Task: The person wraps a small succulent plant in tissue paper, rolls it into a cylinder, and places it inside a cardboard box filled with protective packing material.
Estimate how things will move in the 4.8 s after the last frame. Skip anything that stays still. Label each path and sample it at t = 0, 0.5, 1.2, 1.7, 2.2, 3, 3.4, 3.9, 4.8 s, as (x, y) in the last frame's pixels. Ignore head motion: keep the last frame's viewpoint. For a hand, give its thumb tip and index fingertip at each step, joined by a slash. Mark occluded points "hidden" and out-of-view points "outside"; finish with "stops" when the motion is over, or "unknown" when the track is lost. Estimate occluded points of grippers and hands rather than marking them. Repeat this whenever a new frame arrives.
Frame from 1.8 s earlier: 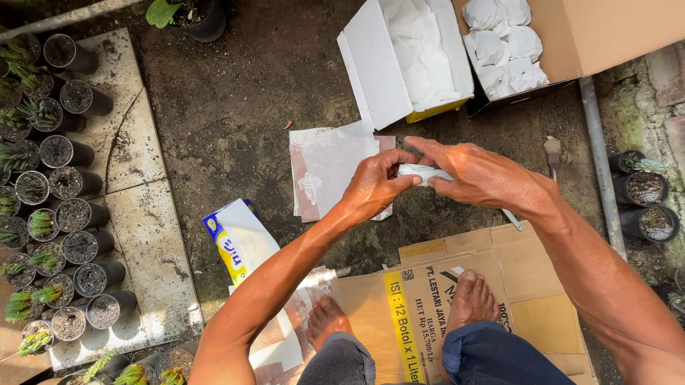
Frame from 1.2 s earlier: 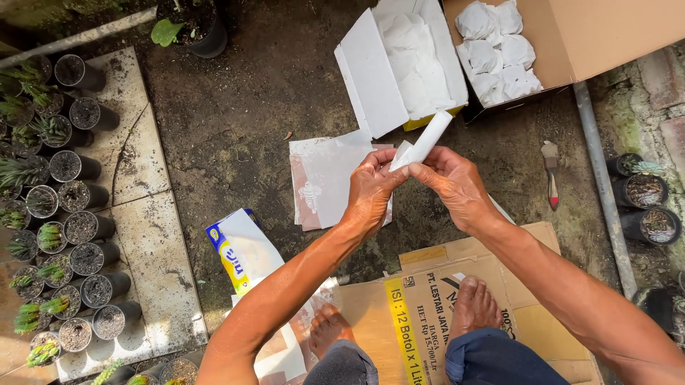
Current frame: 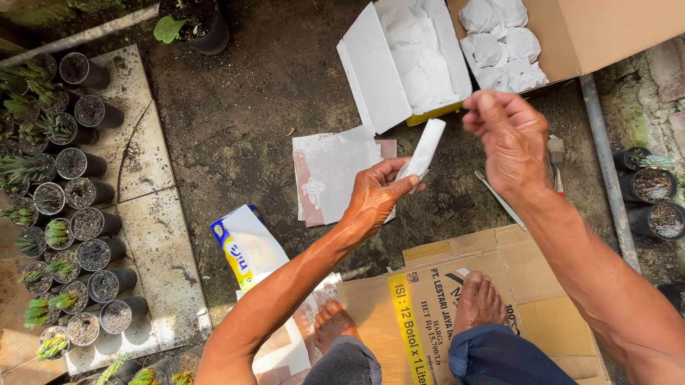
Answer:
small white tissue-wrapped bundle: (421, 154) (417, 160) (409, 177) (408, 169) (435, 162) (491, 6) (460, 15) (454, 24) (452, 26)
left hand: (418, 178)/(415, 161) (417, 179)/(415, 167) (412, 177)/(408, 167) (412, 173)/(403, 161) (436, 161)/(424, 159) (396, 91)/(383, 91) (403, 33)/(390, 25) (381, 59)/(373, 57) (373, 78)/(372, 77)
right hand: (484, 96)/(475, 96) (425, 157)/(410, 158) (427, 169)/(413, 155) (419, 178)/(417, 148) (437, 176)/(443, 142) (502, 9)/outside (480, 32)/(470, 27) (466, 39)/(461, 32) (471, 41)/(459, 46)

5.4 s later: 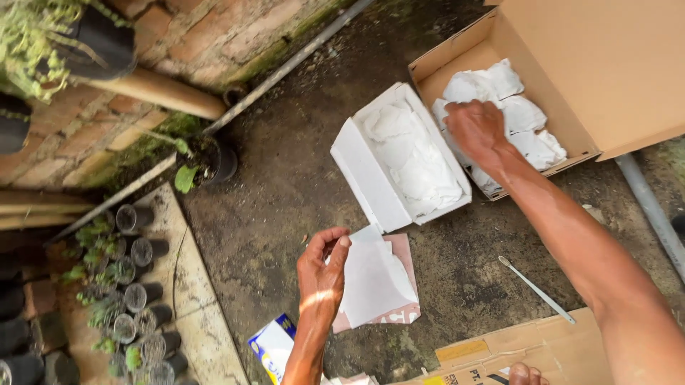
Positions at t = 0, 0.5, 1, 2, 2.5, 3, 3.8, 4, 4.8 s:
left hand: (345, 240)/(343, 231) (298, 267)/(292, 251) (256, 342)/(244, 324) (282, 310)/(288, 318) (222, 320)/(204, 319) outside outside outside outside
right hand: (450, 123)/(455, 123) (394, 189)/(408, 169) (398, 259)/(406, 240) unknown

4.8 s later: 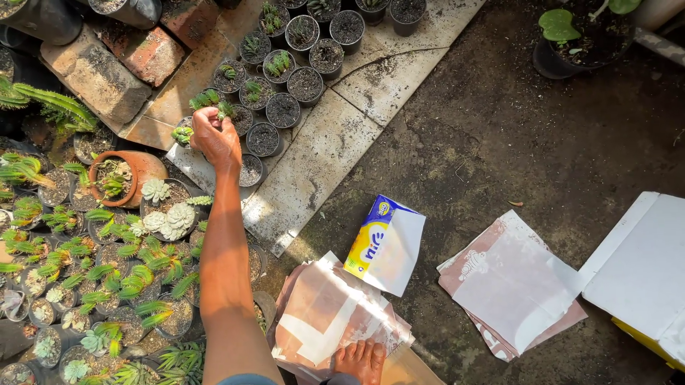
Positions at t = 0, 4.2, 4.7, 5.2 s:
small green cactus with root: hidden hidden (436, 101) outside
left hand: (225, 123)/(216, 113) (369, 355)/(362, 331) (421, 119)/(408, 123) outside
right hand: (377, 345)/(370, 346) outside unknown

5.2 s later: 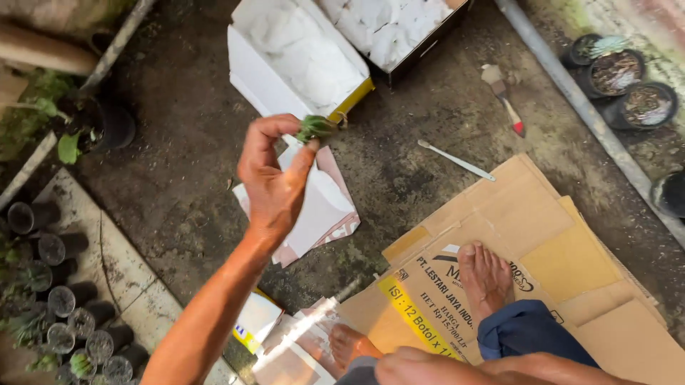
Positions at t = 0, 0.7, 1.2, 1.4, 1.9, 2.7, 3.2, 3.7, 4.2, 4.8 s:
small green cactus with root: (316, 128) (352, 131) (359, 134) (358, 138) (336, 146) (366, 127) (364, 127) (363, 131) stops
pale toothbrush: (456, 160) (456, 160) (448, 163) (452, 163) (447, 126) (416, 148) (422, 134) (417, 140) (410, 148) (417, 141)
left hand: (315, 139)/(295, 128) (351, 141)/(335, 118) (355, 145)/(344, 133) (356, 149)/(345, 141) (339, 157)/(325, 147) (367, 137)/(355, 137) (363, 137)/(350, 136) (365, 140)/(354, 142) stops

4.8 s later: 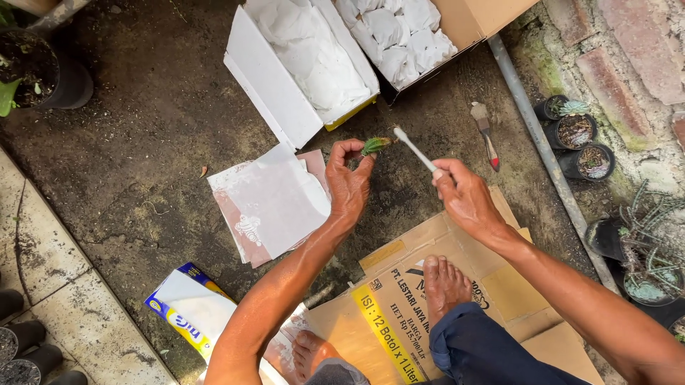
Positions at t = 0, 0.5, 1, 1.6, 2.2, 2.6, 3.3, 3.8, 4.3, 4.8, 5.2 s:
small green cactus with root: (375, 145) (374, 144) (374, 143) (374, 147) (374, 148) (390, 156) stops
pale toothbrush: (425, 159) (426, 162) (435, 154) (417, 167) (452, 144) (429, 144) (430, 141) stops
left hand: (372, 153)/(361, 149) (375, 153)/(361, 151) (380, 152)/(367, 153) (378, 154)/(362, 150) (371, 156)/(358, 151) (386, 163)/(373, 158) (390, 165)/(377, 157) (392, 167)/(374, 151) (388, 166)/(377, 152) (387, 165)/(380, 154) (387, 165)/(379, 158)
right hand: (439, 178)/(430, 171) (439, 178)/(432, 169) (444, 173)/(439, 162) (440, 176)/(431, 165) (450, 158)/(440, 164) (420, 151)/(413, 163) (413, 154)/(415, 161) (419, 154)/(421, 156) (420, 155)/(426, 158) (419, 159)/(423, 160) (416, 158)/(417, 158)

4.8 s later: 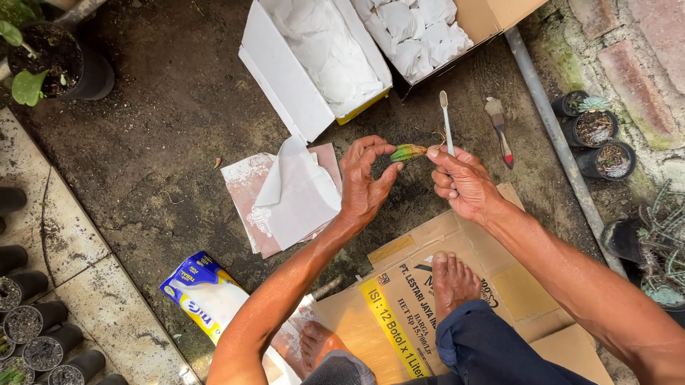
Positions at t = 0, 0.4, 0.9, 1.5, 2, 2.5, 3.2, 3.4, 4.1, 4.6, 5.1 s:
small green cactus with root: (408, 153) (405, 152) (389, 144) (385, 147) (385, 147) (383, 148) (381, 146) (378, 145) (381, 142) (380, 146) (382, 149)
pale toothbrush: (448, 133) (445, 132) (441, 150) (432, 154) (428, 149) (429, 150) (428, 157) (424, 159) stops
left hand: (398, 160)/(391, 148) (397, 160)/(390, 152) (384, 155)/(375, 148) (380, 155)/(373, 151) (383, 158)/(376, 154) (380, 157)/(373, 154) (377, 153)/(369, 152) (377, 153)/(370, 148) (380, 152)/(378, 156) stops
right hand: (430, 154)/(434, 155) (427, 153)/(428, 154) (456, 164)/(441, 163) (437, 172)/(431, 165) (435, 171)/(429, 155) (437, 176)/(434, 156) stops

